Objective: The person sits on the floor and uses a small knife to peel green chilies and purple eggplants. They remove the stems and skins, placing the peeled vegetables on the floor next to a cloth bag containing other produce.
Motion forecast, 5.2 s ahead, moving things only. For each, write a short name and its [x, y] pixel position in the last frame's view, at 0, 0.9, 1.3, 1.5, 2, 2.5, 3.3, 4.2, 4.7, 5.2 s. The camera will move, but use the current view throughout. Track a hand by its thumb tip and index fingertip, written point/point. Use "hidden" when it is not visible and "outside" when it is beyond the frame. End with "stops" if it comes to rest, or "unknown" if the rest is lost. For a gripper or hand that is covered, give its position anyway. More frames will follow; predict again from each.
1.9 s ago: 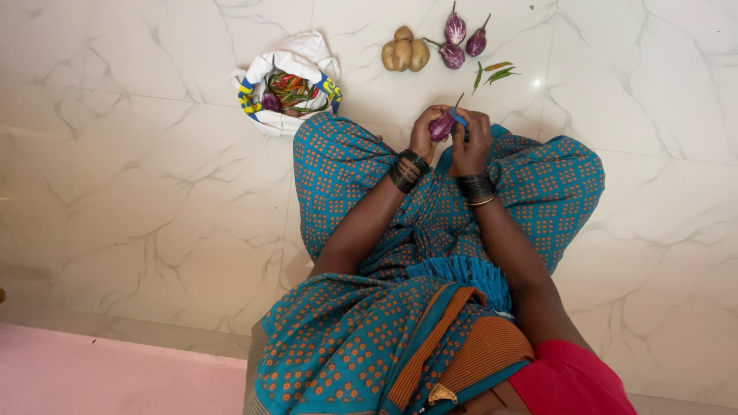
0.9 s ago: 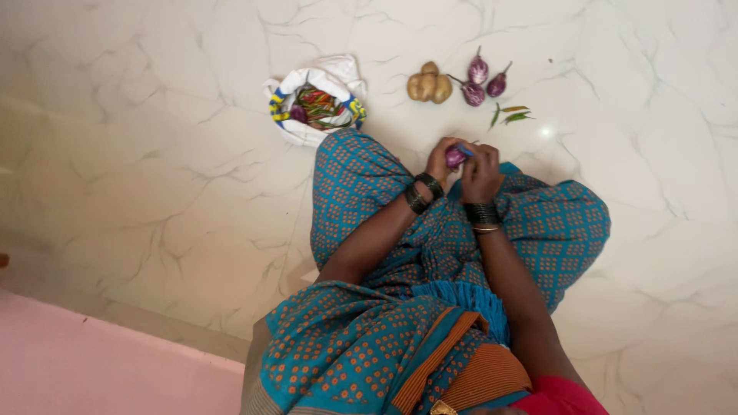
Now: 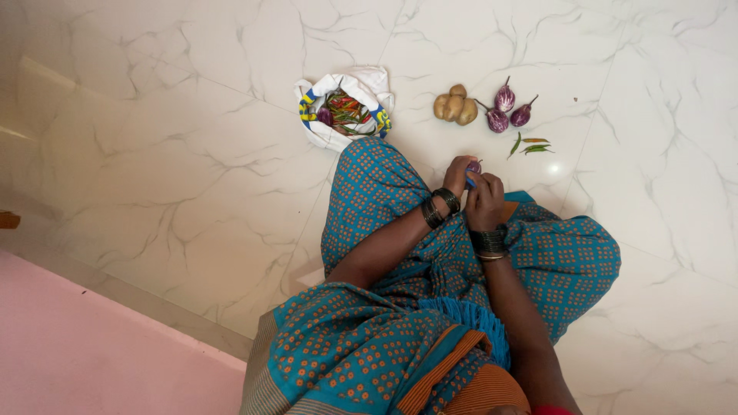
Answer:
small purple eggplant: [473, 171] [481, 179] [469, 167] [477, 173] [465, 165] [471, 174] [471, 167] [487, 180] [480, 172] [474, 170]
small blue peeler knife: [470, 181] [494, 176] [471, 182] [492, 180] [465, 179] [478, 175] [470, 178] [502, 173] [486, 180] [478, 181]
left hand: [469, 150]/[479, 151] [483, 160]/[484, 161] [464, 149]/[476, 148] [474, 161]/[488, 157] [454, 148]/[465, 148] [467, 157]/[476, 159] [464, 148]/[474, 153] [486, 165]/[491, 170] [474, 156]/[486, 160] [468, 149]/[474, 157]
right hand: [478, 186]/[474, 173] [494, 180]/[493, 168] [478, 182]/[473, 175] [495, 180]/[493, 174] [472, 184]/[467, 171] [483, 181]/[479, 168] [478, 183]/[473, 171] [501, 176]/[502, 168] [486, 182]/[486, 171] [481, 185]/[478, 174]

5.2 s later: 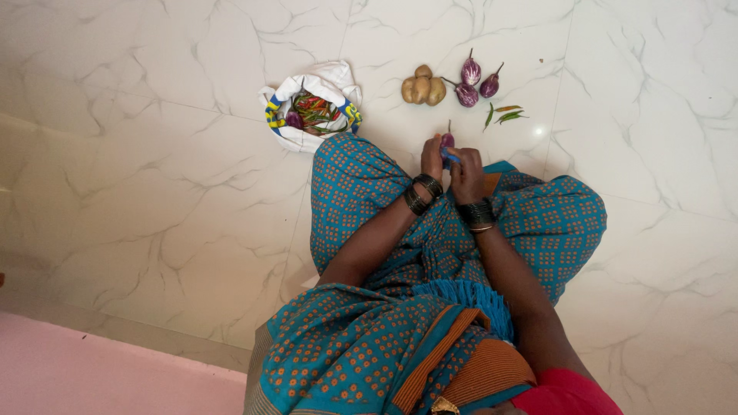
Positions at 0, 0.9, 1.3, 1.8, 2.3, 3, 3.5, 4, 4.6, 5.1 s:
small purple eggplant: [447, 146] [453, 148] [452, 147] [463, 156] [451, 150] [457, 156] [444, 146] [441, 144] [450, 145] [457, 152]
small blue peeler knife: [451, 157] [453, 149] [458, 142] [481, 143] [460, 144] [469, 145] [448, 153] [446, 155] [461, 152] [471, 146]
left hand: [438, 126]/[445, 134] [443, 134]/[458, 134] [441, 131]/[457, 133] [459, 142]/[467, 144] [446, 133]/[456, 136] [451, 138]/[458, 143] [438, 132]/[450, 140] [433, 125]/[443, 131] [445, 133]/[448, 127] [457, 137]/[462, 131]
right hand: [455, 160]/[450, 150] [463, 156]/[457, 142] [463, 155]/[458, 140] [483, 149]/[484, 136] [467, 150]/[462, 140] [474, 150]/[470, 138] [454, 156]/[449, 145] [453, 160]/[447, 149] [460, 154]/[460, 146] [469, 148]/[472, 141]

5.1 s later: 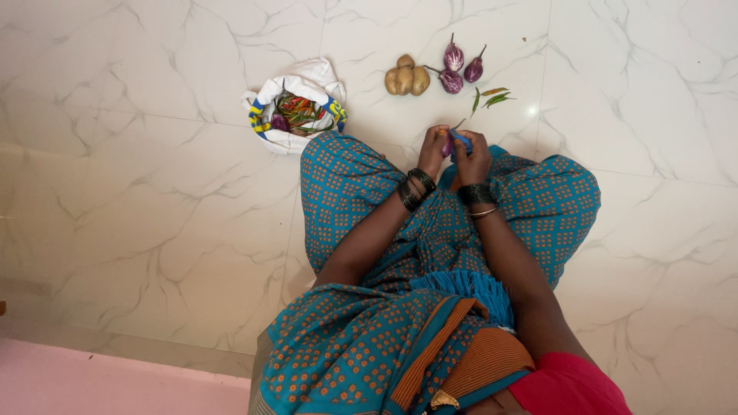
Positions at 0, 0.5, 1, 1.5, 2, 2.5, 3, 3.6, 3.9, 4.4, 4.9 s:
small purple eggplant: [447, 145] [457, 146] [445, 142] [432, 131] [446, 148] [452, 151] [441, 140] [438, 131] [444, 137] [449, 149] [446, 144]
small blue peeler knife: [460, 138] [471, 134] [453, 136] [434, 147] [453, 141] [465, 137] [448, 145] [440, 146] [457, 146] [463, 139] [458, 138]
left hand: [446, 130]/[451, 124] [456, 131]/[461, 126] [436, 127]/[448, 125] [419, 118]/[429, 114] [439, 132]/[447, 134] [449, 135]/[456, 135] [433, 124]/[440, 131] [424, 121]/[434, 117] [439, 123]/[445, 125] [445, 131]/[454, 134] [439, 126]/[451, 131]
right hand: [459, 140]/[461, 133] [467, 136]/[470, 129] [458, 143]/[453, 133] [442, 153]/[434, 141] [458, 147]/[454, 135] [466, 142]/[464, 133] [451, 145]/[448, 137] [446, 151]/[440, 147] [457, 144]/[453, 143] [465, 145]/[462, 136] [461, 143]/[457, 133]

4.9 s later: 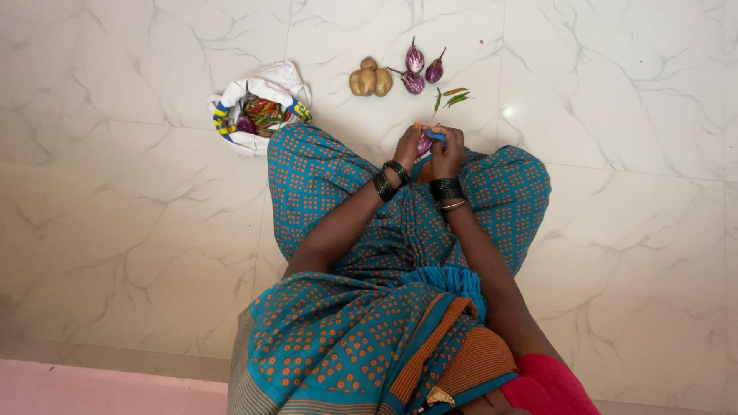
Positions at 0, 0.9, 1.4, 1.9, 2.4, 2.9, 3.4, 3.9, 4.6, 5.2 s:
small purple eggplant: [424, 143] [407, 141] [423, 141] [425, 139] [407, 131] [406, 133] [410, 136] [416, 135] [419, 140] [419, 141]
small blue peeler knife: [436, 135] [414, 137] [437, 128] [437, 127] [410, 141] [411, 139] [412, 134] [434, 131] stops
left hand: [417, 125]/[428, 130] [393, 128]/[407, 126] [413, 128]/[424, 127] [412, 126]/[426, 125] [386, 122]/[408, 123] [383, 119]/[405, 118] [393, 122]/[408, 118] [404, 120]/[422, 122] [412, 128]/[421, 125] [410, 125]/[422, 125]
right hand: [440, 140]/[435, 131] [419, 139]/[413, 130] [437, 131]/[435, 120] [442, 131]/[436, 119] [421, 144]/[413, 131] [420, 142]/[413, 129] [419, 142]/[415, 126] [435, 133]/[432, 123] stops

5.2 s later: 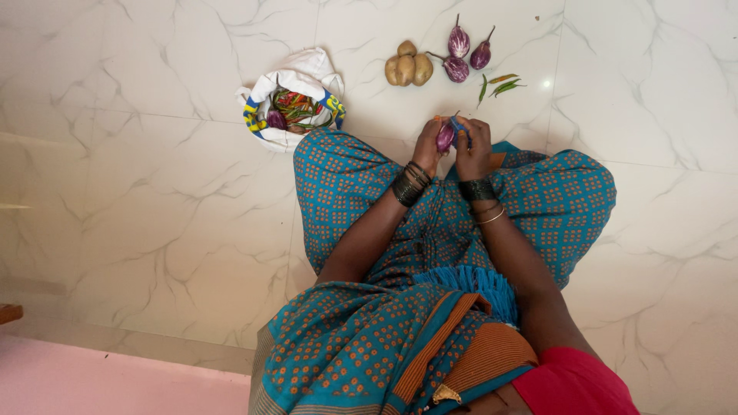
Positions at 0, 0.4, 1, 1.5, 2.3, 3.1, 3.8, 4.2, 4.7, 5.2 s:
small purple eggplant: [445, 136] [437, 134] [431, 127] [439, 136] [440, 129] [440, 134] [443, 137] [454, 143] [448, 134] [447, 134]
small blue peeler knife: [458, 126] [441, 130] [432, 138] [454, 134] [436, 138] [455, 132] [459, 129] [480, 123] [468, 130] [474, 124]
left hand: [437, 120]/[449, 120] [427, 117]/[442, 117] [417, 116]/[430, 112] [432, 121]/[441, 117] [428, 117]/[444, 117] [430, 118]/[447, 119] [436, 121]/[450, 124] [457, 132]/[464, 126] [459, 133]/[452, 121] [460, 131]/[453, 122]
right hand: [461, 133]/[457, 118] [449, 136]/[445, 124] [442, 146]/[434, 140] [455, 138]/[453, 127] [447, 145]/[441, 133] [458, 136]/[455, 125] [464, 134]/[459, 119] [482, 126]/[484, 114] [468, 132]/[467, 118] [474, 127]/[473, 114]

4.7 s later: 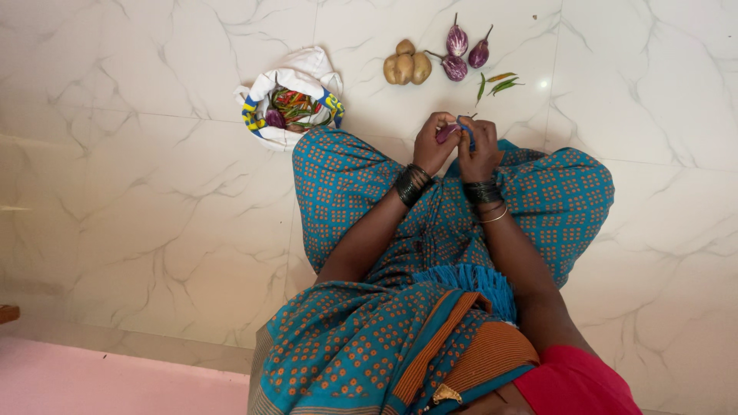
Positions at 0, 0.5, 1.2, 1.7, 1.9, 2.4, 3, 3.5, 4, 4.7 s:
small purple eggplant: [447, 134] [447, 133] [448, 137] [439, 136] [435, 137] [443, 139] [442, 138] [438, 134] [428, 129] [435, 135]
small blue peeler knife: [467, 129] [474, 123] [455, 128] [444, 127] [437, 132] [451, 128] [449, 129] [443, 127] [425, 136] [445, 133]
left hand: [459, 133]/[452, 120] [459, 131]/[452, 121] [443, 120]/[450, 118] [431, 119]/[442, 118] [423, 118]/[436, 115] [437, 119]/[447, 118] [434, 119]/[442, 116] [430, 118]/[441, 116] [422, 116]/[430, 114] [431, 118]/[437, 116]
right hand: [468, 131]/[466, 118] [473, 127]/[473, 113] [461, 132]/[457, 117] [451, 134]/[443, 118] [446, 142]/[435, 124] [453, 132]/[446, 118] [453, 134]/[447, 119] [449, 132]/[442, 118] [434, 140]/[427, 126] [448, 133]/[442, 122]

